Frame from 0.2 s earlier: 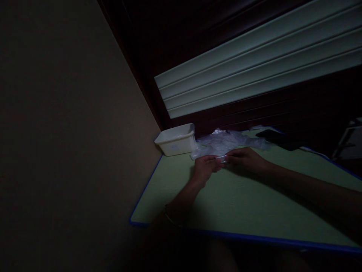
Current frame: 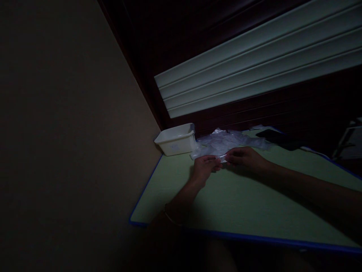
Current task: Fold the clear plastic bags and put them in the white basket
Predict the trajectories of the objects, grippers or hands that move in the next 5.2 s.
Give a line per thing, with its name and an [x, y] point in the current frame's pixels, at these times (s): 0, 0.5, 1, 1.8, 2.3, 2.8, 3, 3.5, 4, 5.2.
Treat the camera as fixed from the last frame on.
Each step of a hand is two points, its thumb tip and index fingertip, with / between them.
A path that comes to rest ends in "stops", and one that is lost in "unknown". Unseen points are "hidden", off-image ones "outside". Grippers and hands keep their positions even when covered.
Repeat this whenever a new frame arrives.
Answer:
clear plastic bag: [222, 159] [217, 156] [179, 132] [178, 139] [179, 139] [178, 139] [177, 139] hidden hidden hidden
left hand: [222, 159]/[218, 159] [214, 155]/[212, 156] [179, 131]/[179, 132] [171, 143]/[172, 142] [170, 146]/[171, 145] unknown
right hand: [225, 158]/[226, 160] [224, 159]/[227, 165] [224, 160]/[229, 171] [224, 163]/[232, 174] [225, 160]/[230, 172] [225, 163]/[230, 172] [225, 164]/[228, 173] [224, 165]/[225, 172] [222, 162]/[227, 171] [233, 143]/[227, 145]

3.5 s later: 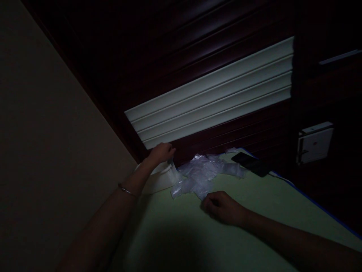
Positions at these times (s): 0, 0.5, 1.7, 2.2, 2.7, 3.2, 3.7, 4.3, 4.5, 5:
clear plastic bag: hidden hidden [208, 184] [213, 191] [214, 195] [212, 198] [212, 193] [208, 192] [206, 194] [213, 189]
left hand: [175, 150]/[171, 153] [213, 160]/[211, 159] [204, 178]/[201, 173] [205, 179]/[206, 181] [204, 181]/[207, 183] [205, 182]/[206, 182] [195, 180]/[197, 182] [188, 177]/[191, 186] [178, 174]/[186, 187] [232, 211]/[226, 204]
right hand: [206, 204]/[208, 213] [203, 202]/[209, 212] [211, 178]/[206, 179] [210, 183]/[213, 186] [211, 180]/[211, 185] [209, 185]/[210, 176] [218, 175]/[219, 180] [218, 179]/[222, 187] [216, 180]/[221, 190] [218, 181]/[223, 192]

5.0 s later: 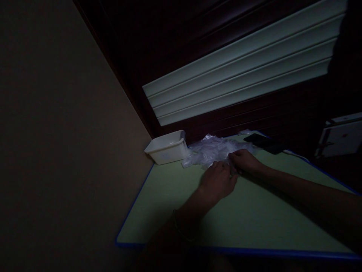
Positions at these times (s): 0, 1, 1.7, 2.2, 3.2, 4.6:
clear plastic bag: [223, 161] [226, 172] [231, 173] [227, 174] [233, 172] [236, 176]
left hand: [241, 177]/[235, 172] [242, 195]/[237, 177] [248, 204]/[243, 181] [253, 202]/[242, 183] [252, 200]/[241, 179] [257, 204]/[237, 181]
right hand: [228, 156]/[232, 166] [229, 152]/[230, 151] [230, 151]/[230, 153] [226, 164]/[223, 163] [245, 154]/[241, 147] [246, 188]/[244, 182]

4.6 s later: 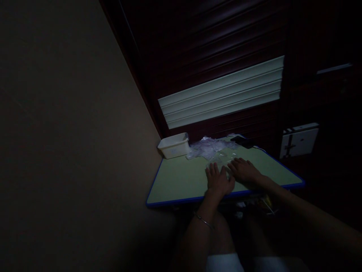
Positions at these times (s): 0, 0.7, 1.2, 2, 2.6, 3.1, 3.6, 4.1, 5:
clear plastic bag: [223, 162] [226, 169] [223, 170] stops
left hand: [234, 176]/[224, 166] [239, 193]/[226, 175] [242, 195]/[225, 176] [242, 194]/[226, 175] [230, 185]/[217, 173] [223, 188]/[219, 179] [221, 177]/[214, 167] [208, 170]/[203, 165] [206, 166]/[205, 161]
right hand: [229, 169]/[229, 167] [238, 178]/[232, 172] [224, 174]/[223, 176] [221, 159]/[217, 153] [227, 171]/[223, 167] stops

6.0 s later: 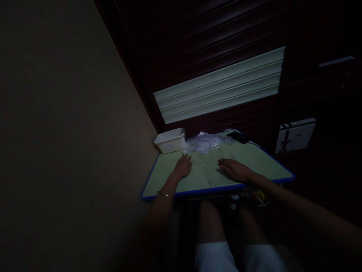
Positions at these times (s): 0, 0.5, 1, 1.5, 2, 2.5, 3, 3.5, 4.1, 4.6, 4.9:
left hand: [192, 162]/[191, 157] [201, 167]/[196, 160] [214, 177]/[207, 164] unknown
right hand: [221, 167]/[217, 165] [220, 167]/[217, 164] [220, 168]/[216, 164] [221, 170]/[217, 163] [224, 172]/[218, 163] [224, 172]/[218, 164] [223, 171]/[219, 167] [219, 165]/[217, 163] [215, 159]/[213, 156] [218, 156]/[211, 152] [213, 160]/[209, 157]

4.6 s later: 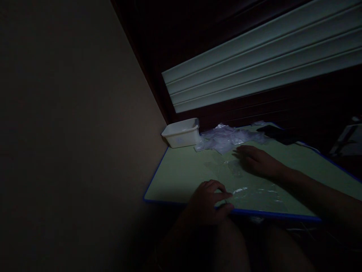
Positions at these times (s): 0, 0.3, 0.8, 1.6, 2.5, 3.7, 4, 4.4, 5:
left hand: [233, 210]/[235, 197] [233, 210]/[235, 196] [217, 165]/[217, 164] [220, 154]/[219, 154] [212, 160]/[211, 161] [221, 163]/[211, 152] [221, 170]/[212, 153] [223, 154]/[218, 150] [220, 158]/[225, 153]
right hand: [244, 159]/[235, 151] [238, 164]/[231, 158] stops

